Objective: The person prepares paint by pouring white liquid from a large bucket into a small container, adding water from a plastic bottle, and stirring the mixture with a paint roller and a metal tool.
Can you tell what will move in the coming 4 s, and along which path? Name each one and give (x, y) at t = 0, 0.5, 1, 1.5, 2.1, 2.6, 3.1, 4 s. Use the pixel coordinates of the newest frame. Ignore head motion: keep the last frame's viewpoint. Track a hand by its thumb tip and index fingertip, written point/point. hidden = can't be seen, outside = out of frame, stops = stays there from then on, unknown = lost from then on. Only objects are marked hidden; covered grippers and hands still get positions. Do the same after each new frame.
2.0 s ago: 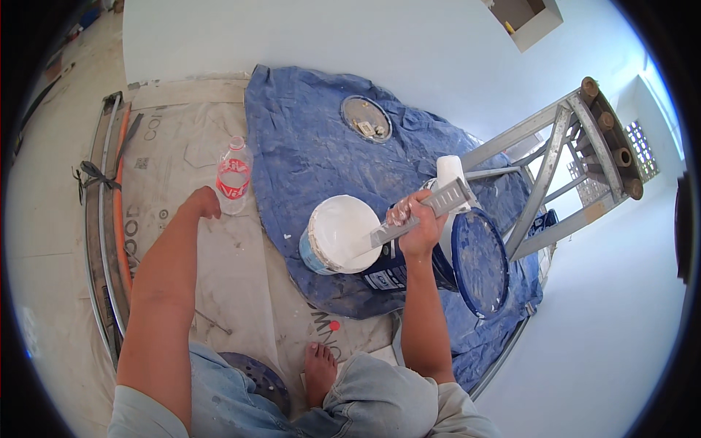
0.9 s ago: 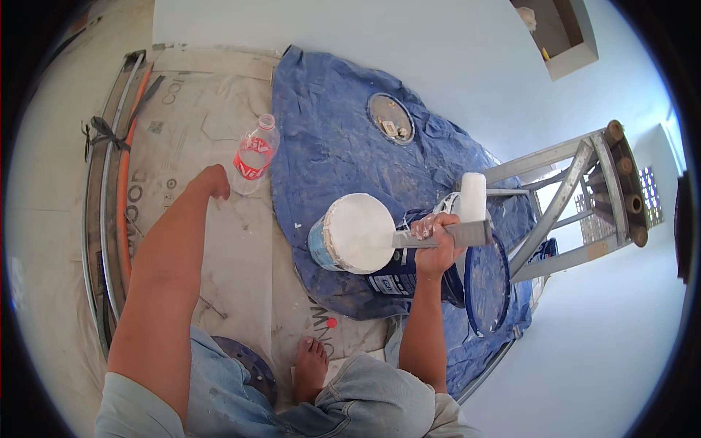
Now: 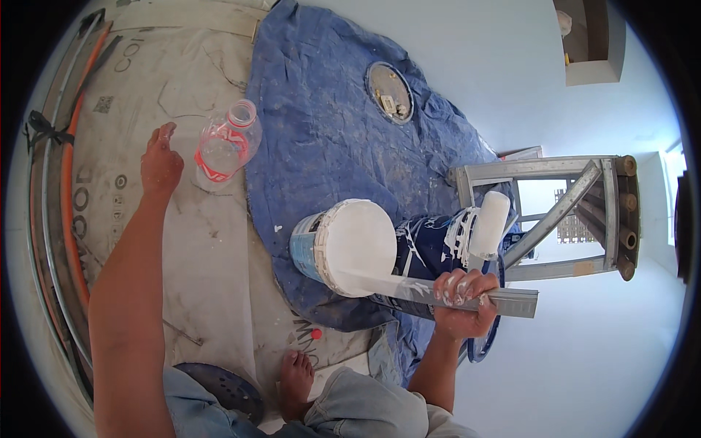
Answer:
gray metal stirring bar: (438, 293) (438, 291) (444, 293) (455, 292) (459, 294) (459, 291) (456, 278) (449, 274)
left hand: (168, 151)/(173, 125) (172, 151)/(179, 123) (177, 145)/(179, 119) (193, 162)/(187, 158) (187, 161)/(187, 154) (177, 167)/(180, 155) (176, 166)/(180, 154) (180, 164)/(183, 150)
right hand: (487, 296)/(475, 293) (489, 297)/(478, 294) (488, 293)/(480, 288) (479, 292)/(476, 287) (482, 286)/(475, 283) (476, 284)/(470, 281) (475, 264)/(468, 262) (470, 265)/(461, 263)

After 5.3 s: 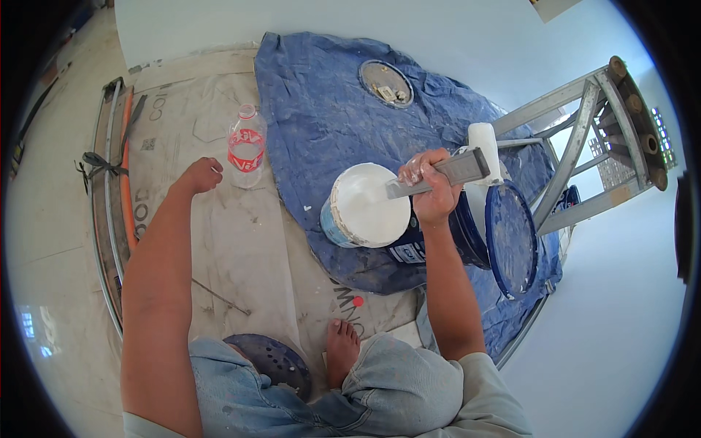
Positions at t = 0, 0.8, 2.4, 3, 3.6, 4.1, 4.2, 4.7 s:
gray metal stirring bar: (429, 180) (459, 183) (455, 189) (448, 193) (447, 196) stops
right hand: (429, 164)/(426, 166) (486, 157)/(477, 159) (512, 173)/(494, 176) (469, 177)/(459, 178) (471, 178)/(464, 178) (447, 182)/(442, 180) (458, 178)/(456, 174) (452, 184)/(449, 180)

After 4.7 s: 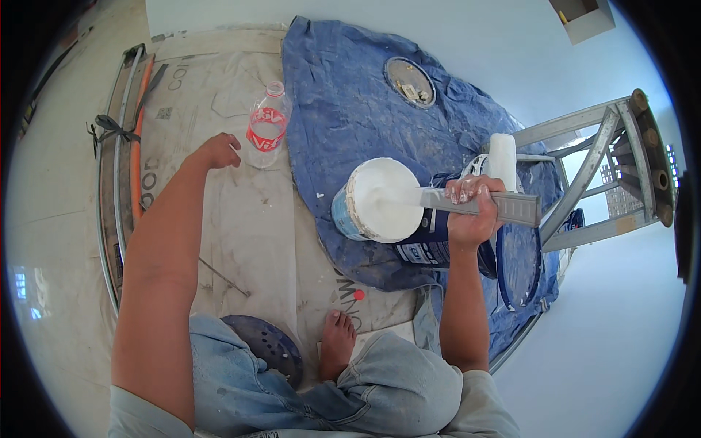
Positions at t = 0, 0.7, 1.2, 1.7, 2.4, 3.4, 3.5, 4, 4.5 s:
gray metal stirring bar: (462, 203) (458, 204) (447, 214) (456, 207) (462, 195) (455, 214) (473, 205) stops
right hand: (471, 191)/(469, 187) (473, 187)/(469, 187) (466, 195)/(462, 194) (484, 193)/(481, 194) (488, 182)/(487, 183) (468, 202)/(466, 204) (495, 198)/(494, 197) (493, 197)/(488, 196) (485, 202)/(482, 200)

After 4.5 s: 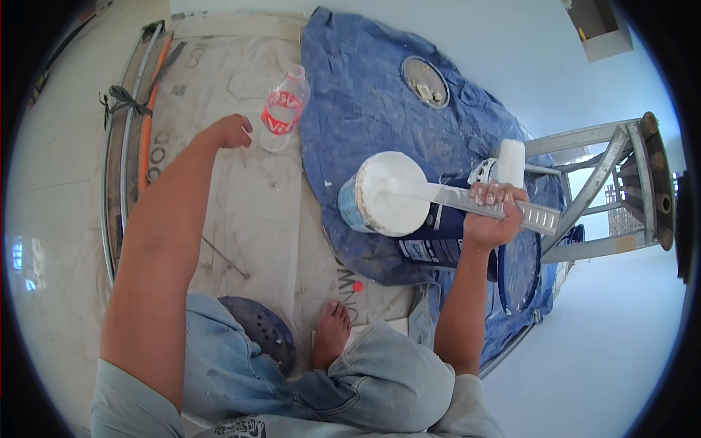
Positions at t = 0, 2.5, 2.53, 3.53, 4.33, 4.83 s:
gray metal stirring bar: (476, 203) (561, 189) (569, 195) (519, 291) (590, 193) (527, 172)
short white paint roller: (510, 164) (510, 164) (510, 164) (510, 164) (505, 175) (498, 179)
left hand: (246, 150)/(249, 137) (192, 218)/(193, 208) (187, 225)/(187, 216) (229, 257)/(230, 241) (463, 211)/(464, 217) (461, 217)/(460, 223)
right hand: (491, 203)/(488, 202) (575, 198)/(572, 194) (575, 207)/(573, 201) (570, 326)/(553, 327) (590, 199)/(594, 202) (521, 167)/(524, 164)

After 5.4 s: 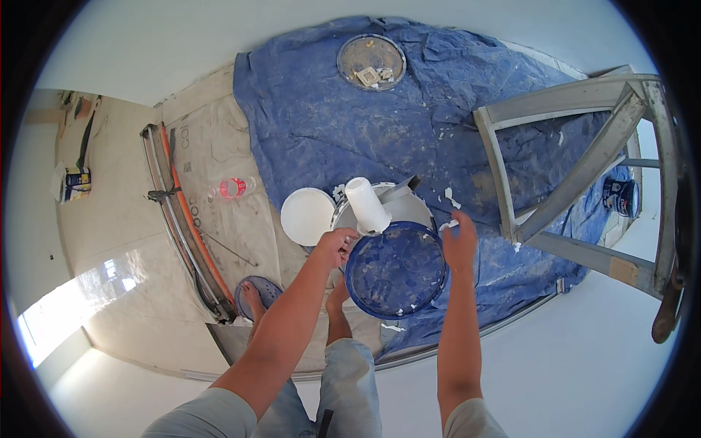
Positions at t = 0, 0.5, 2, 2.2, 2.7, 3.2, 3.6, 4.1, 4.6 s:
gray metal stirring bar: (399, 192) (399, 192) (391, 179) (394, 180) (394, 181) (388, 185) (382, 187) stops
short white paint roller: (367, 206) (369, 205) (389, 209) (392, 209) (389, 209) (393, 208) stops
left hand: (358, 230)/(359, 234) (361, 228)/(352, 232) (376, 225)/(371, 232) (376, 225)/(370, 232) (372, 223)/(368, 227) (377, 220)/(374, 223) (376, 218)/(373, 222) (371, 215)/(366, 225) (288, 263)/(290, 266)
right hand: (445, 227)/(455, 212) (425, 196)/(423, 174) (413, 170)/(401, 164) (416, 169)/(405, 162) (418, 171)/(410, 163) (413, 174)/(401, 164) (414, 176)/(402, 163) (427, 177)/(421, 162) (344, 314)/(342, 307)

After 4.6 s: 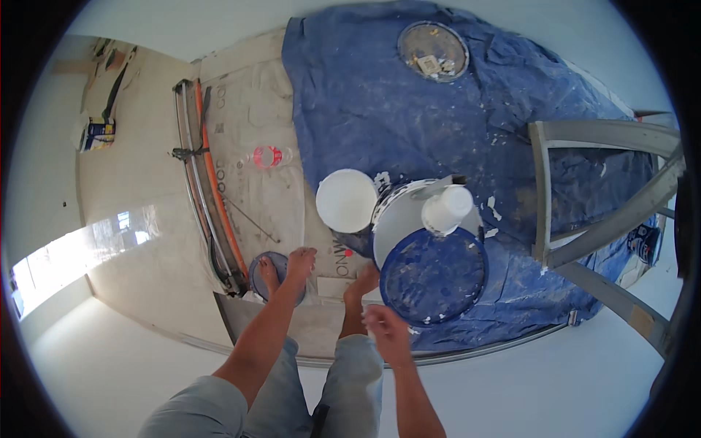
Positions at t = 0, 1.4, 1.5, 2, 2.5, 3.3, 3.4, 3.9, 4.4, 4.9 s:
small light-blue and white paint bucket: (346, 200) (258, 330) (258, 376) hidden hidden hidden hidden hidden hidden hidden
left hand: (315, 246)/(316, 249) (217, 269)/(225, 275) (197, 296)/(210, 299) unknown
right hand: (372, 313)/(370, 305) (323, 332)/(322, 329) (328, 368)/(324, 363) unknown

